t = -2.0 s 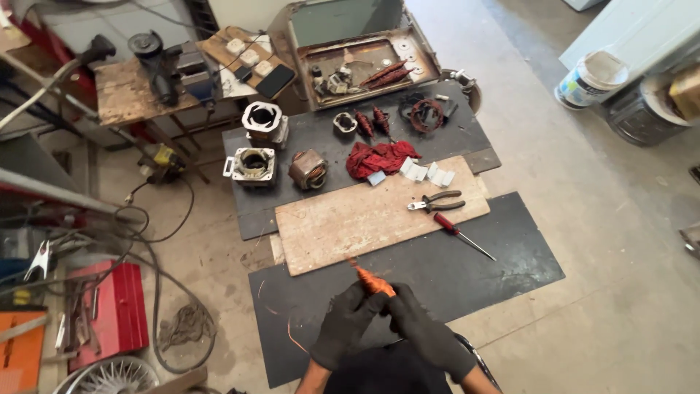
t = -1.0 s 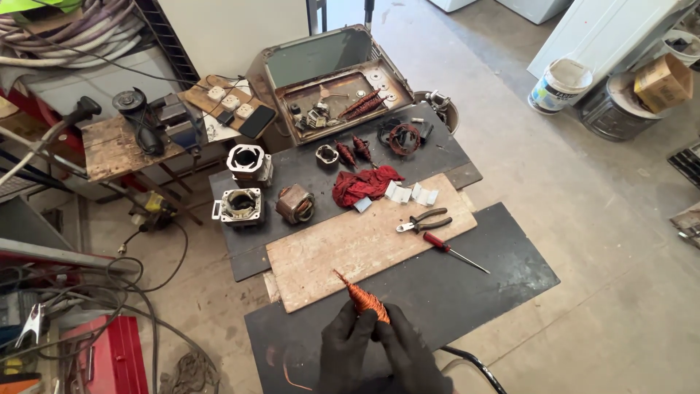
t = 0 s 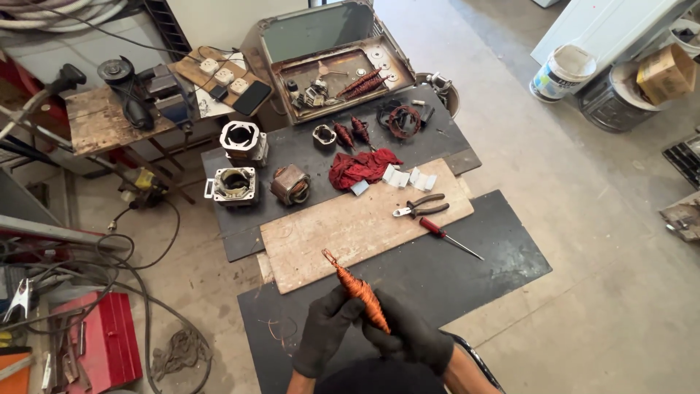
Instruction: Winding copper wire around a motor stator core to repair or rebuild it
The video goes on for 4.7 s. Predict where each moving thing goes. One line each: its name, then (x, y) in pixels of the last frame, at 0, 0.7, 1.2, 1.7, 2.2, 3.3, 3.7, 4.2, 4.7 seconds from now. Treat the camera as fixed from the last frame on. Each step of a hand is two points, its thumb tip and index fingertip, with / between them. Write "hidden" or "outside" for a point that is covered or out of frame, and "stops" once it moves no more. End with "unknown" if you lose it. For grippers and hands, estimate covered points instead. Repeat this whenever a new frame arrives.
spindle-shaped bright copper wire bundle: (362, 293) (352, 281) (357, 292) (361, 300) (357, 291) (348, 275) stops
left hand: (363, 302)/(366, 290) (357, 293)/(361, 292) (362, 300)/(361, 302) (361, 308)/(367, 293) (358, 305)/(361, 294) (355, 289)/(358, 285) (352, 296)/(352, 301) (346, 299)/(356, 288) (352, 298)/(358, 298)
right hand: (371, 290)/(370, 320) (366, 303)/(361, 304) (369, 292)/(366, 321) (363, 300)/(370, 333) (370, 304)/(371, 322) (364, 295)/(364, 303) (365, 288)/(362, 312) (361, 296)/(358, 319) (370, 297)/(360, 318)

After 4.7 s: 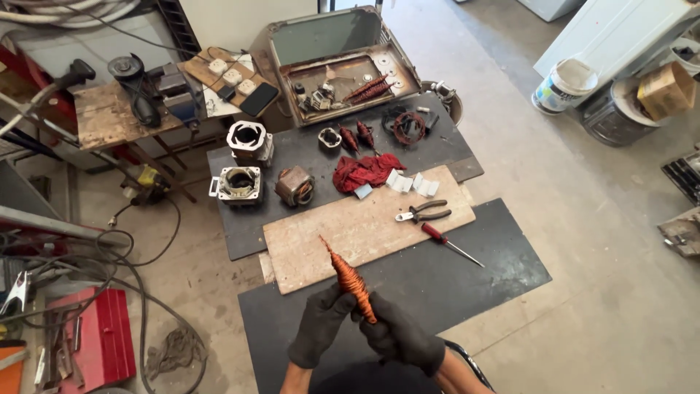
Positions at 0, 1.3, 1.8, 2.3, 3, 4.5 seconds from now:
left hand: (354, 300)/(360, 300) (358, 295)/(358, 297) (358, 283)/(361, 285) (357, 290)/(359, 278) (361, 294)/(356, 296) (364, 304)/(368, 294)
right hand: (372, 299)/(361, 319) (368, 296)/(359, 315) (367, 300)/(354, 290) (364, 281)/(365, 310) (349, 315)/(361, 312) (368, 333)/(379, 321)

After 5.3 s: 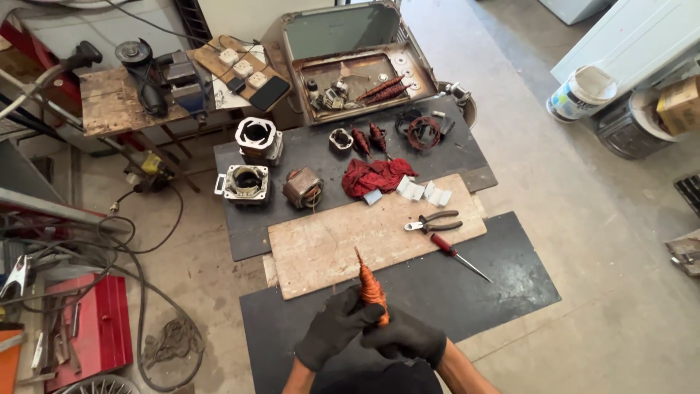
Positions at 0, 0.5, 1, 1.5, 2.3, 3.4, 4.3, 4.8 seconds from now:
spindle-shaped bright copper wire bundle: (372, 290) (369, 288) (357, 263) (353, 233) (353, 211) (341, 191) (392, 224) (400, 230)
left hand: (383, 307)/(366, 315) (378, 309)/(379, 292) (368, 287)/(365, 279) (360, 257)/(359, 252) (356, 234)/(359, 231) (347, 205)/(346, 209) (345, 203)/(321, 166) (324, 197)/(319, 161)
right hand: (367, 339)/(373, 335) (381, 337)/(383, 324) (367, 308)/(375, 294) (359, 275)/(365, 268) (356, 253)/(365, 245) (343, 228)/(349, 223) (390, 219)/(395, 219) (396, 224)/(396, 236)

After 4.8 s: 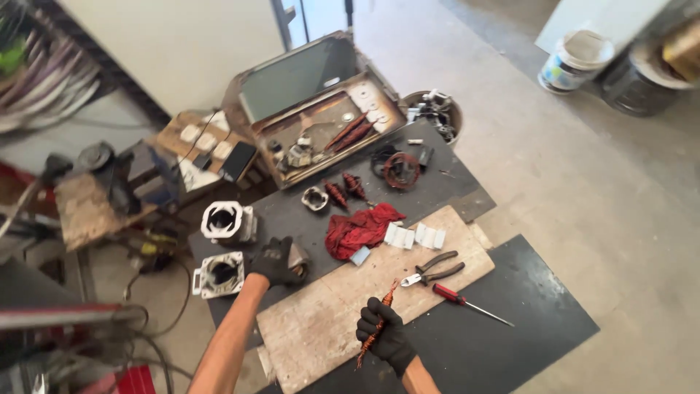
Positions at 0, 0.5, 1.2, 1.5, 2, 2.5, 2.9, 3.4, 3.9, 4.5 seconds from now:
spindle-shaped bright copper wire bundle: (377, 325) (485, 383) outside (474, 380) (437, 368) outside stops
rusty stator core with copper windings: (293, 263) (327, 314) outside outside outside outside outside outside outside outside
left hand: (302, 277)/(290, 237) (345, 331)/(313, 296) outside outside outside outside outside outside outside outside
right hand: (378, 305)/(382, 316) (479, 337)/(478, 344) (473, 358)/(489, 368) (454, 342)/(464, 344) (429, 349)/(436, 331) outside outside outside outside outside

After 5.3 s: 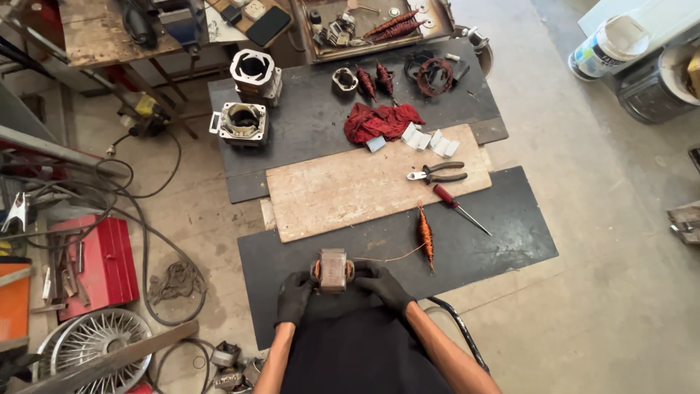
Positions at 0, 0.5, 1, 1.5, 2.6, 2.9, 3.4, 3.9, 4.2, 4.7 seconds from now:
left hand: (315, 278)/(315, 275) (324, 277)/(323, 272) (308, 269)/(308, 271) (320, 274)/(320, 266) (317, 257)/(312, 263) (310, 266)/(304, 271) (315, 274)/(308, 279) (315, 281)/(314, 279) (307, 277)/(311, 277) (321, 277)/(314, 269)
right hand: (354, 282)/(345, 264) (356, 268)/(360, 258) (334, 267)/(335, 259) (350, 275)/(353, 261) (340, 269)/(335, 259) (338, 269)/(334, 261) (337, 269)/(334, 263) (355, 265)/(348, 261) (370, 261)/(366, 258) (362, 258)/(358, 259)

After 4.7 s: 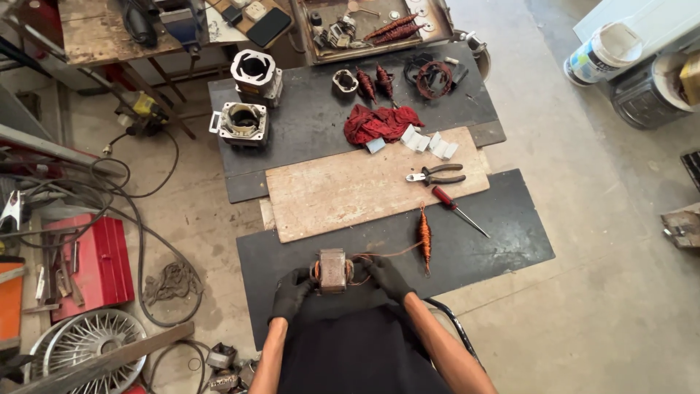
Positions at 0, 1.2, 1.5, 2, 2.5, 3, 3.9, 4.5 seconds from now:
left hand: (319, 277)/(313, 269) (322, 273)/(319, 265) (326, 274)/(318, 263) (296, 264)/(299, 261) (310, 255)/(309, 257) (302, 268)/(303, 268) (309, 287)/(318, 279) (319, 286)/(320, 269)
right hand: (361, 258)/(357, 259) (358, 254)/(357, 253) (373, 250)/(372, 250) (409, 257)/(415, 255) (351, 275)/(355, 256) (346, 265)/(343, 259) (372, 257)/(373, 254) (422, 237)/(419, 233)

